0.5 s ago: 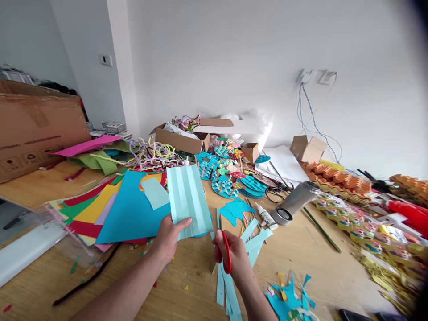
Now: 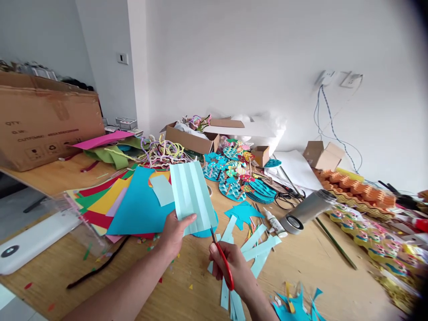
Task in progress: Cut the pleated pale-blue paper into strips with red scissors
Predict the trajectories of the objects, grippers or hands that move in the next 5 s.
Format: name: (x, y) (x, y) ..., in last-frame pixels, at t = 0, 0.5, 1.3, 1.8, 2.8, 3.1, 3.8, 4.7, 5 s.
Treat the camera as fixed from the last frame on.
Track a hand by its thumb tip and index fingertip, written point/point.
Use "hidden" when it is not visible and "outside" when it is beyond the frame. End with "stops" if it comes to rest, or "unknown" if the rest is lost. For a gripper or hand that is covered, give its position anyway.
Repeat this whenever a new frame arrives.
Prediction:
pleated pale-blue paper sheet: (193, 197) (195, 199) (196, 200) (196, 200) (197, 202) (199, 203) (202, 205) stops
left hand: (197, 214)/(195, 206) (199, 216)/(197, 208) (199, 217)/(197, 208) (199, 216)/(198, 208) (201, 218)/(200, 210) (201, 219)/(200, 211) (204, 222)/(203, 214) stops

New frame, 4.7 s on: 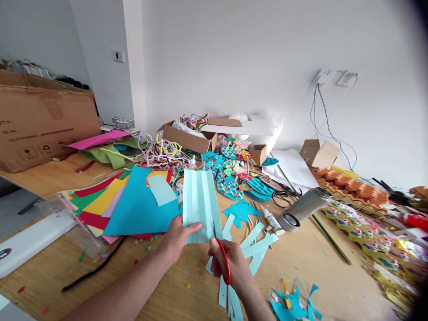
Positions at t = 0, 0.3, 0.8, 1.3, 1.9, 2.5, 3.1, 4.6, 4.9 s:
pleated pale-blue paper sheet: (201, 205) (201, 205) (201, 205) (202, 207) (204, 208) (205, 209) (206, 210) (209, 212) (209, 212)
left hand: (203, 224)/(203, 216) (203, 223)/(202, 216) (203, 223)/(202, 216) (205, 224)/(204, 217) (205, 227)/(206, 219) (206, 228)/(207, 221) (207, 228)/(207, 221) (210, 231)/(210, 223) (209, 231)/(209, 223)
right hand: (208, 240)/(210, 257) (207, 239)/(211, 258) (208, 238)/(212, 258) (209, 238)/(211, 257) (208, 238)/(213, 256) (209, 237)/(213, 255) (211, 235)/(213, 255) (213, 233)/(218, 255) (214, 233)/(219, 255)

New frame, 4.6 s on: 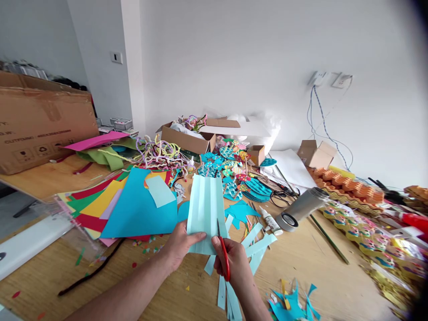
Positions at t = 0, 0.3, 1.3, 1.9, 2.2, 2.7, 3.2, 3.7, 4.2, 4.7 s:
pleated pale-blue paper sheet: (207, 213) (207, 213) (208, 216) (209, 216) (210, 218) (210, 219) (211, 220) (211, 220) stops
left hand: (208, 233)/(208, 224) (208, 233)/(208, 224) (209, 234)/(210, 226) (209, 235)/(210, 227) (210, 237)/(211, 229) (211, 237)/(211, 228) (212, 240)/(212, 229) stops

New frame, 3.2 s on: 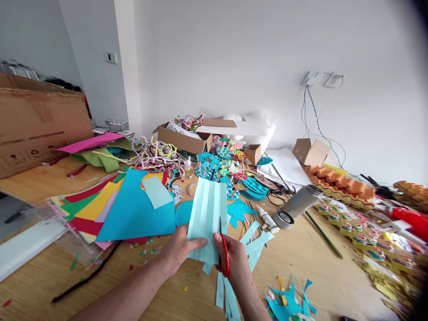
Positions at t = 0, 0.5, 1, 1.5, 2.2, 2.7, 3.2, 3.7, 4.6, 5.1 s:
pleated pale-blue paper sheet: (209, 219) (209, 220) (210, 221) (210, 223) (211, 223) (213, 225) stops
left hand: (209, 239)/(210, 228) (209, 240)/(210, 229) (209, 241)/(210, 229) (211, 242)/(211, 229) (211, 243)/(212, 229) (212, 246)/(213, 229) stops

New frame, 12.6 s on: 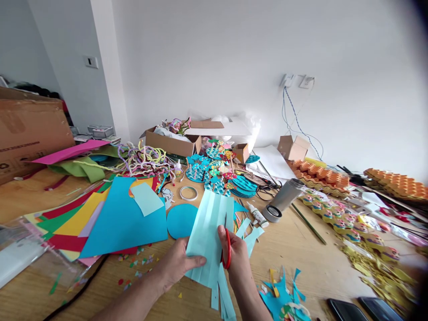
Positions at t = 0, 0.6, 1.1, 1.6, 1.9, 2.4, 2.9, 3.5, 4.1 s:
pleated pale-blue paper sheet: (211, 237) (211, 238) (197, 246) (200, 249) (200, 250) (200, 250) (201, 251) stops
red-handled scissors: (228, 240) (228, 240) (217, 244) (218, 244) stops
left hand: (209, 259)/(210, 237) (211, 259)/(211, 236) (196, 232)/(201, 224) (199, 238)/(200, 228) (199, 239)/(200, 228) (199, 240)/(200, 229) (201, 241)/(201, 229) stops
right hand: (220, 225)/(221, 246) (218, 226)/(220, 247) (207, 232)/(212, 252) (207, 232)/(212, 253) (207, 231)/(213, 252) (209, 231)/(213, 252) stops

